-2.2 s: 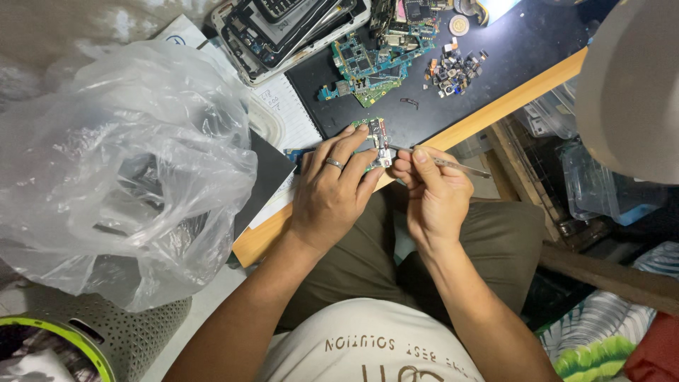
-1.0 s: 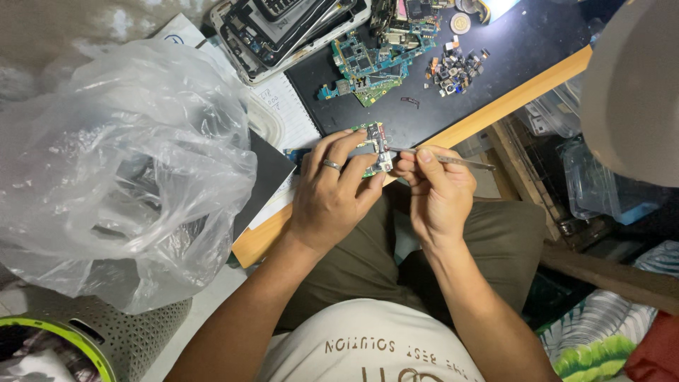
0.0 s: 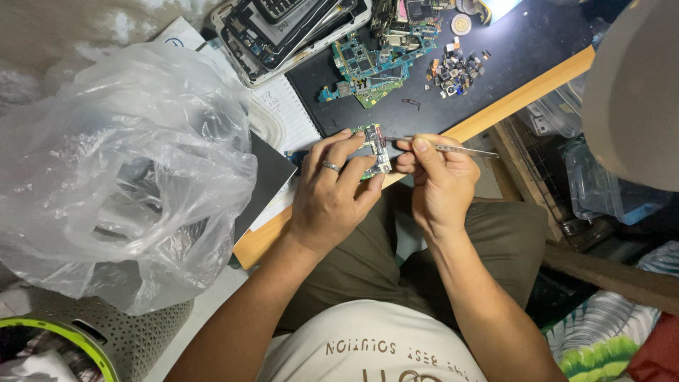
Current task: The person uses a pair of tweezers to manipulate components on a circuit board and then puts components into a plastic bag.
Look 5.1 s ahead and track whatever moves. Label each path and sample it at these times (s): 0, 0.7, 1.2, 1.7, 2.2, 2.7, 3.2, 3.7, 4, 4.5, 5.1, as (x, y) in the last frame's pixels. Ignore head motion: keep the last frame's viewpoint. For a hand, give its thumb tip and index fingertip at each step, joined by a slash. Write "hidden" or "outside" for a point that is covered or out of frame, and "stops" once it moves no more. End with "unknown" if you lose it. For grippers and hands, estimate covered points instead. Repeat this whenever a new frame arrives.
metal tweezers: (443, 146) (442, 146) (446, 141) (457, 143) (423, 179) (473, 173) (441, 176) (438, 180) stops
green circuit board with metal shields: (367, 152) (366, 151) (367, 154) (362, 152) (361, 152) (359, 152) (365, 162) (368, 166) stops
small red strip: (382, 139) (382, 137) (384, 130) (396, 125) (404, 110) stops
left hand: (379, 177)/(370, 161) (377, 176)/(369, 161) (378, 179)/(369, 161) (373, 176)/(365, 157) (373, 176)/(364, 157) (372, 174)/(362, 157) (381, 180)/(366, 153) (387, 190)/(359, 134) (389, 187)/(355, 129) (390, 189)/(355, 127) (389, 189)/(360, 135)
right hand: (422, 141)/(418, 138) (421, 138)/(416, 133) (428, 133)/(425, 127) (437, 134)/(436, 129) (408, 153)/(416, 149) (444, 152)/(455, 147) (413, 164)/(416, 161) (409, 167)/(414, 163) (409, 167)/(412, 162) stops

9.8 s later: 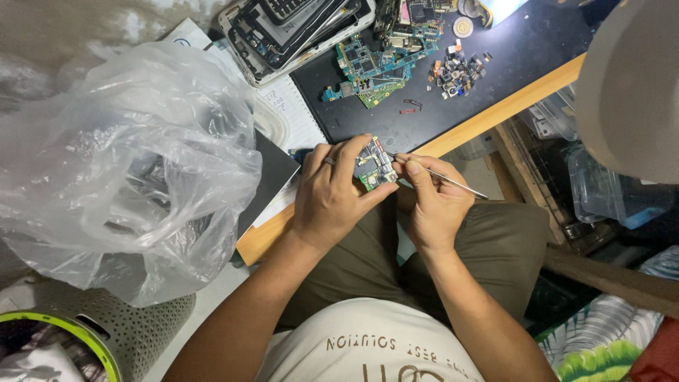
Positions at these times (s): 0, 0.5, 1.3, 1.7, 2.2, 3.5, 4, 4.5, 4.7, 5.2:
metal tweezers: (438, 176) (437, 175) (437, 165) (436, 158) (434, 157) (458, 178) (394, 158) (392, 155) (427, 145) (421, 159)
small red strip: (382, 145) (381, 145) (381, 146) (382, 145) (382, 141) (379, 146) (382, 144) (392, 136) (397, 132) (407, 123)
right hand: (413, 164)/(413, 158) (412, 162)/(411, 157) (409, 152)/(408, 147) (412, 147)/(409, 145) (416, 145)/(413, 142) (427, 159)/(426, 155) (382, 161)/(388, 143) (384, 140)/(389, 139) (411, 122)/(417, 122) (414, 130)/(417, 117)

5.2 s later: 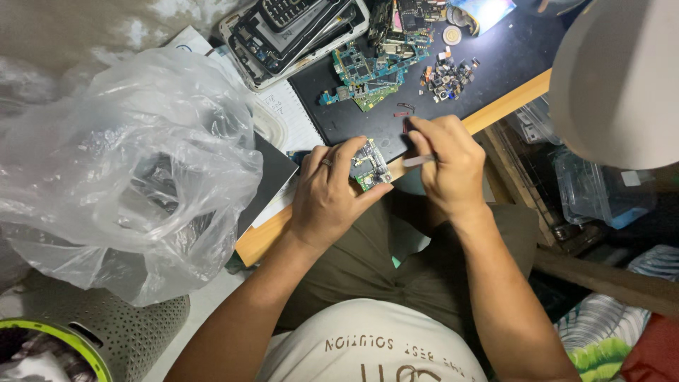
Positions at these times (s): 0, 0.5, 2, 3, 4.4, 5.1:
metal tweezers: (419, 160) (459, 182) (442, 170) (437, 176) (437, 168) (434, 165)
green circuit board with metal shields: (368, 166) (359, 155) (371, 157) stops
left hand: (387, 188)/(362, 139) (377, 173)/(361, 143) (379, 177)/(381, 154) stops
right hand: (412, 133)/(415, 120) (459, 156)/(428, 169) (418, 155)/(414, 154) (414, 163)/(410, 157) (423, 158)/(416, 155) (423, 157)/(413, 153)

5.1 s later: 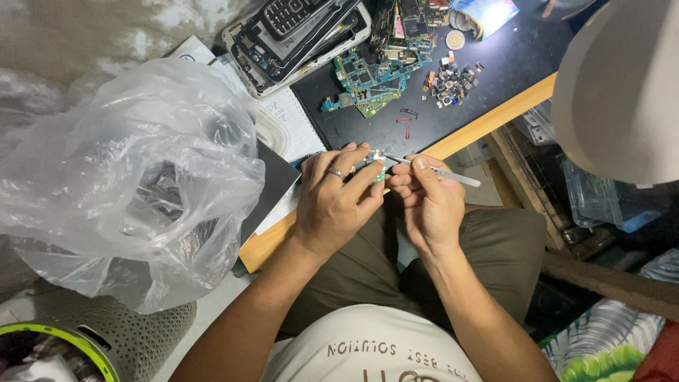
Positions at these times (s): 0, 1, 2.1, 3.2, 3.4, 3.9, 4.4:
metal tweezers: (434, 171) (430, 167) (436, 195) (400, 200) (427, 177) (463, 172) (447, 183)
left hand: (377, 183)/(378, 162) (378, 182)/(380, 161) (376, 181)/(378, 164) (340, 174)/(342, 127) (340, 172)/(354, 138) (357, 170)/(351, 135) (359, 169)/(350, 132)
right hand: (423, 162)/(413, 158) (422, 159)/(410, 154) (417, 159)/(422, 155) (397, 187)/(387, 168) (400, 163)/(399, 157) (426, 154)/(423, 149) (423, 172)/(407, 163)

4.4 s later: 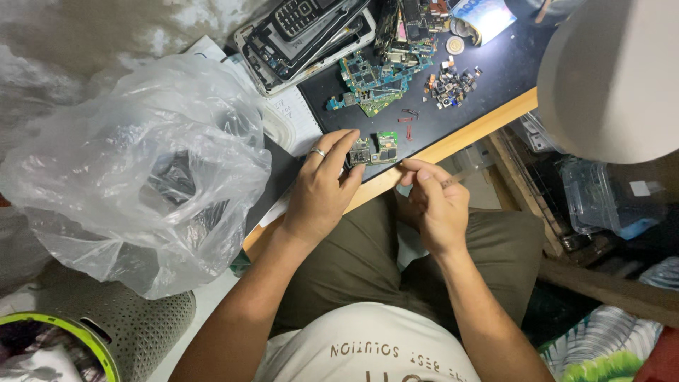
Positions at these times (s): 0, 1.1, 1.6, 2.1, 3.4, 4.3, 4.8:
metal tweezers: (446, 183) (439, 170) (481, 40) (481, 6) hidden (423, 146) (460, 170)
green circuit board with metal shields: (373, 150) (380, 152) (414, 46) (408, 16) (409, 22) stops
small blue circuit board: hidden hidden hidden hidden (315, 174) (379, 160) (376, 153)
left hand: (361, 167)/(353, 130) (366, 168)/(360, 132) (373, 178)/(351, 124) (372, 178)/(352, 127) (209, 203)/(201, 197) (368, 179)/(366, 144) (369, 171)/(359, 144)
right hand: (423, 172)/(408, 163) (403, 160)/(403, 153) (449, 63)/(437, 63) (441, 19)/(441, 31) (328, 191)/(319, 155) (397, 154)/(393, 145) (478, 151)/(436, 151)

